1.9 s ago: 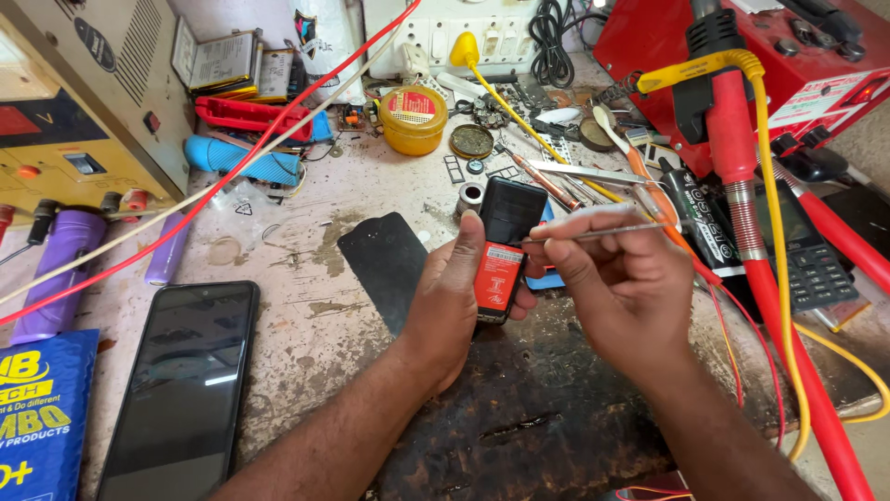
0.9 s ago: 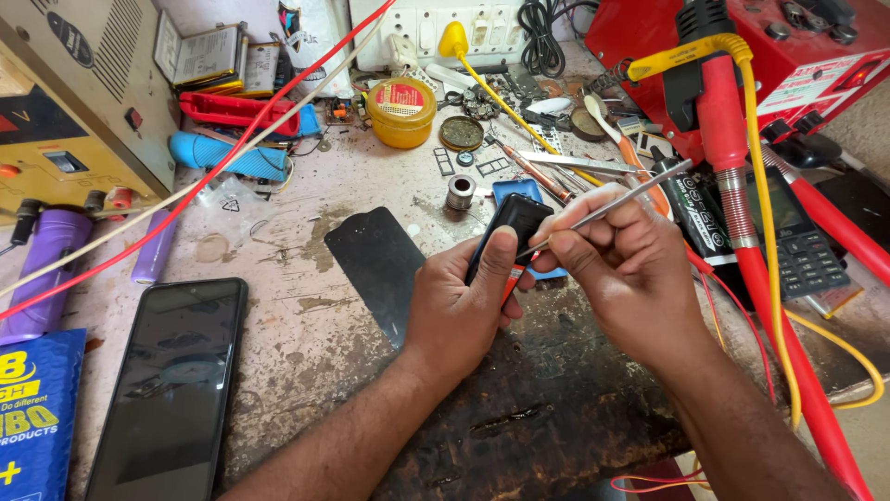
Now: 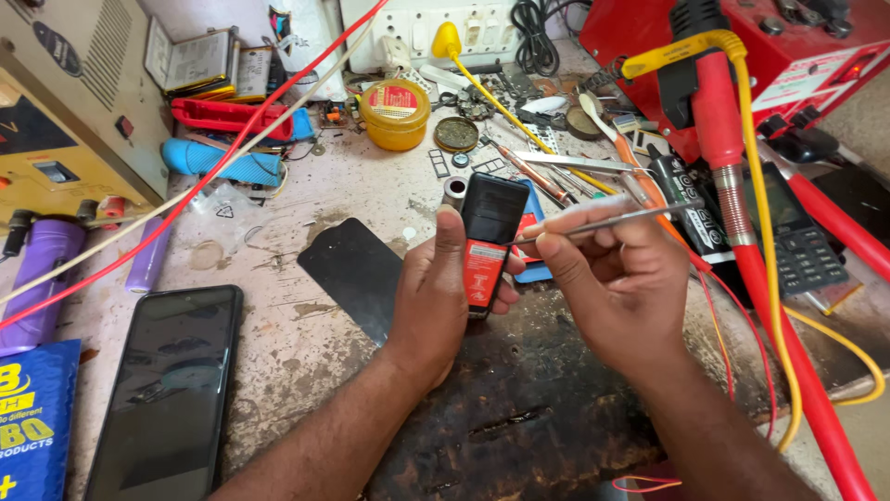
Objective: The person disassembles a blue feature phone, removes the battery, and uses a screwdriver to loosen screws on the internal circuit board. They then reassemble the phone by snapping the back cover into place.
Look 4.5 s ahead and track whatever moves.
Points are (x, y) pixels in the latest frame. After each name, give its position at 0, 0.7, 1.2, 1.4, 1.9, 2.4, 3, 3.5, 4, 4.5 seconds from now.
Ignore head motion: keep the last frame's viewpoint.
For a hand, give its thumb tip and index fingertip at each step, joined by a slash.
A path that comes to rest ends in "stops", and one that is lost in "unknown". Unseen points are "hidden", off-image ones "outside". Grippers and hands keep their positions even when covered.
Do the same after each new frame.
blue and black feature phone: (487, 242) (483, 245) (504, 256) (508, 253) (490, 247) (485, 240) (476, 232) (465, 235) (456, 229) (497, 271)
red phone battery: (481, 273) (481, 274) (498, 288) (499, 284) (490, 283) (498, 286) (501, 279) (529, 236) (536, 234) (541, 228)
metal tweezers: (606, 223) (583, 252) (582, 193) (592, 205) (593, 272) (637, 182) (633, 295) stops
left hand: (441, 213)/(510, 256) (440, 213)/(506, 251) (480, 231)/(517, 272) (487, 227)/(517, 271) (487, 224)/(512, 257) (502, 241)/(507, 256) (502, 242)/(500, 240) (425, 208)/(488, 225) (417, 207)/(480, 202) (516, 290)/(489, 239)
right hand: (551, 244)/(564, 230) (527, 249)/(522, 234) (546, 226)/(556, 208) (563, 229)/(569, 211) (545, 266)/(554, 258) (602, 206)/(606, 183) (512, 299)/(504, 255) (536, 233)/(543, 205) (520, 254)/(536, 222) (593, 172)/(597, 159)

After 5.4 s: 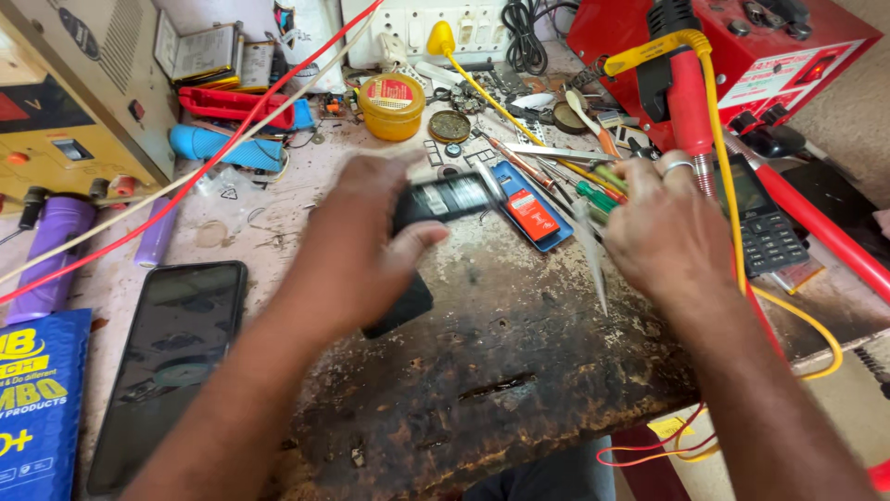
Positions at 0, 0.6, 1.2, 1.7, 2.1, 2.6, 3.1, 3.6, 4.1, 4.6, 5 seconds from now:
blue and black feature phone: (434, 200) (454, 284) (474, 271) (479, 272) (475, 277) (476, 276) (474, 280) stops
light green precision screwdriver: (612, 178) (553, 206) (530, 150) (519, 145) (486, 156) (487, 162) (504, 172) (500, 177) (504, 165) (500, 156) (495, 169)
left hand: (437, 236)/(415, 158) (469, 323)/(469, 256) (489, 311)/(480, 244) (493, 310)/(485, 241) (496, 314)/(482, 248) (494, 310)/(481, 246) (498, 313)/(481, 248) (521, 315)/(479, 250) (518, 319)/(485, 250) (520, 323)/(488, 251) (517, 324)/(494, 248)
right hand: (619, 200)/(624, 170) (557, 214)/(568, 184) (552, 214)/(610, 164) (535, 224)/(590, 170) (500, 227)/(530, 158) (502, 236)/(543, 164) (508, 244)/(551, 170) (510, 229)/(546, 168) (511, 235)/(544, 165) (517, 226)/(552, 161) (517, 235)/(548, 164)

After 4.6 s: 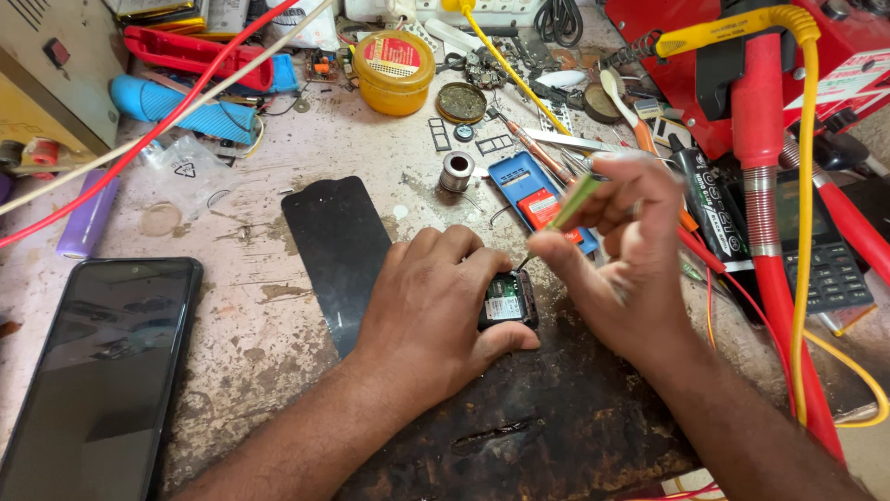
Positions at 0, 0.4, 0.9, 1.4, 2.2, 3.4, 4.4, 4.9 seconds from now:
blue and black feature phone: (494, 302) (493, 302) (487, 309) (476, 307) (463, 296) (460, 295) (463, 295) (447, 295)
light green precision screwdriver: (567, 209) (554, 218) (555, 220) (570, 210) (540, 268) (550, 277) (539, 266) (544, 254)
left hand: (535, 354)/(504, 265) (531, 355)/(512, 263) (525, 368)/(514, 270) (515, 367)/(509, 271) (505, 351)/(495, 256) (488, 343)/(492, 260) (491, 343)/(490, 259) (470, 342)/(481, 245)
right hand: (543, 244)/(598, 172) (543, 254)/(592, 176) (541, 255)/(594, 171) (557, 239)/(607, 163) (521, 308)/(566, 232) (528, 303)/(581, 248) (523, 303)/(571, 226) (529, 292)/(579, 208)

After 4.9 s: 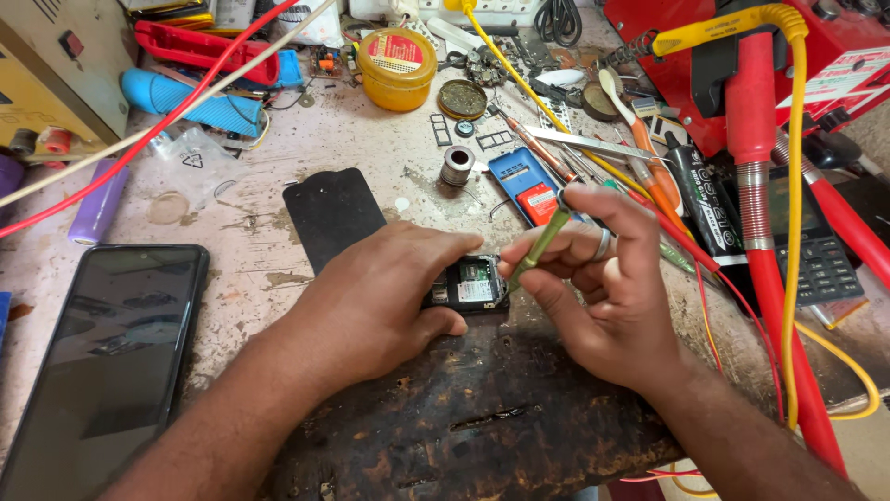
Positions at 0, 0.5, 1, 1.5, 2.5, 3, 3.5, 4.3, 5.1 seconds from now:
blue and black feature phone: (445, 283) (485, 270) (467, 275) (453, 259) (381, 177) (426, 187) (454, 239) (474, 307) (482, 308)
light green precision screwdriver: (541, 242) (622, 178) (623, 176) (605, 192) (480, 228) (541, 137) (585, 140) (583, 174) (526, 220)
left hand: (467, 330)/(479, 234) (476, 272)/(477, 258) (463, 252)/(456, 248) (454, 230)/(453, 229) (422, 176)/(391, 175) (447, 193)/(423, 200) (469, 269)/(461, 195) (467, 355)/(464, 269) (497, 365)/(487, 269)
right hand: (526, 281)/(575, 196) (602, 212)/(697, 133) (603, 203)/(695, 131) (588, 220)/(649, 133) (457, 242)/(473, 228) (511, 154)/(529, 159) (545, 151)/(538, 159) (564, 198)/(605, 141) (504, 257)/(558, 183)

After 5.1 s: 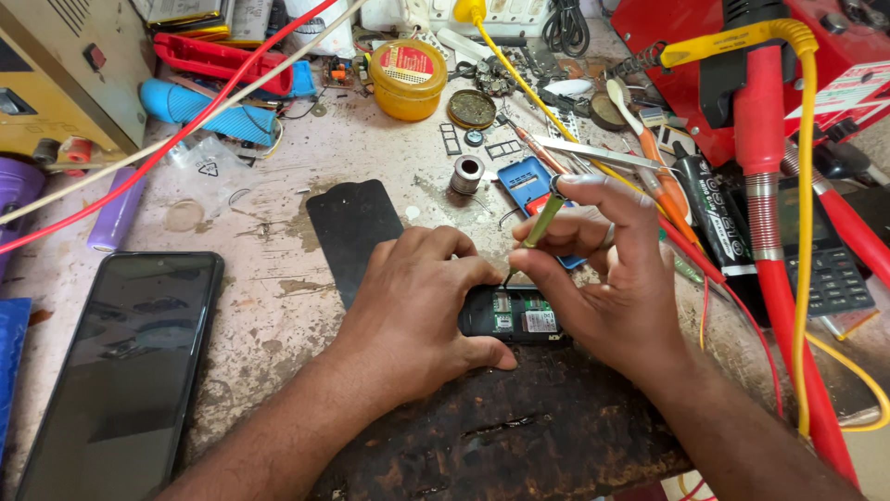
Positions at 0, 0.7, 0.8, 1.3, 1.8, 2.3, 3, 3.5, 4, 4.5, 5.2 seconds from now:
light green precision screwdriver: (540, 227) (544, 237) (527, 239) (528, 248) (537, 240) (532, 236) (540, 231) (565, 233) (540, 272) (544, 273) (550, 278)
left hand: (509, 370)/(499, 275) (510, 367)/(503, 266) (509, 368)/(496, 273) (507, 370)/(501, 274) (508, 372)/(502, 272) (509, 369)/(499, 276) (507, 368)/(498, 281) (485, 350)/(476, 275) (488, 346)/(491, 304) (485, 341)/(497, 307) (487, 340)/(501, 313)
right hand: (517, 263)/(572, 191) (528, 263)/(573, 196) (528, 269)/(567, 201) (530, 274)/(553, 210) (530, 265)/(569, 195) (526, 265)/(565, 191) (530, 264)/(575, 189) (538, 272)/(604, 176) (509, 320)/(561, 233) (515, 315)/(567, 243) (543, 295)/(585, 236)

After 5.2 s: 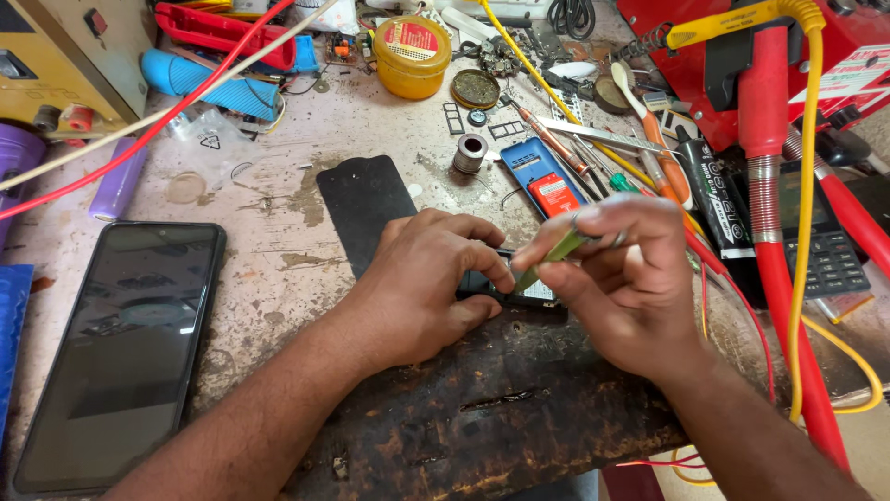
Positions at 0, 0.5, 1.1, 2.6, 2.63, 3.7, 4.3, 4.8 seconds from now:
blue and black feature phone: (489, 283) (489, 281) (491, 278) (479, 212) (477, 209) (408, 132) (361, 144) (453, 229)
light green precision screwdriver: (555, 253) (553, 250) (537, 246) (654, 183) (646, 185) (492, 270) (475, 196) (554, 150)
left hand: (490, 317)/(504, 290) (488, 317)/(501, 289) (488, 323)/(499, 267) (457, 170)/(446, 191) (454, 171)/(446, 191) (367, 112)/(377, 112) (339, 91)/(316, 86) (472, 181)/(487, 206)
right hand: (547, 270)/(592, 210) (542, 274)/(592, 212) (533, 284)/(570, 201) (650, 207)/(684, 117) (644, 208)/(663, 126) (469, 285)/(473, 268) (466, 206)/(478, 195) (544, 166)/(549, 156)

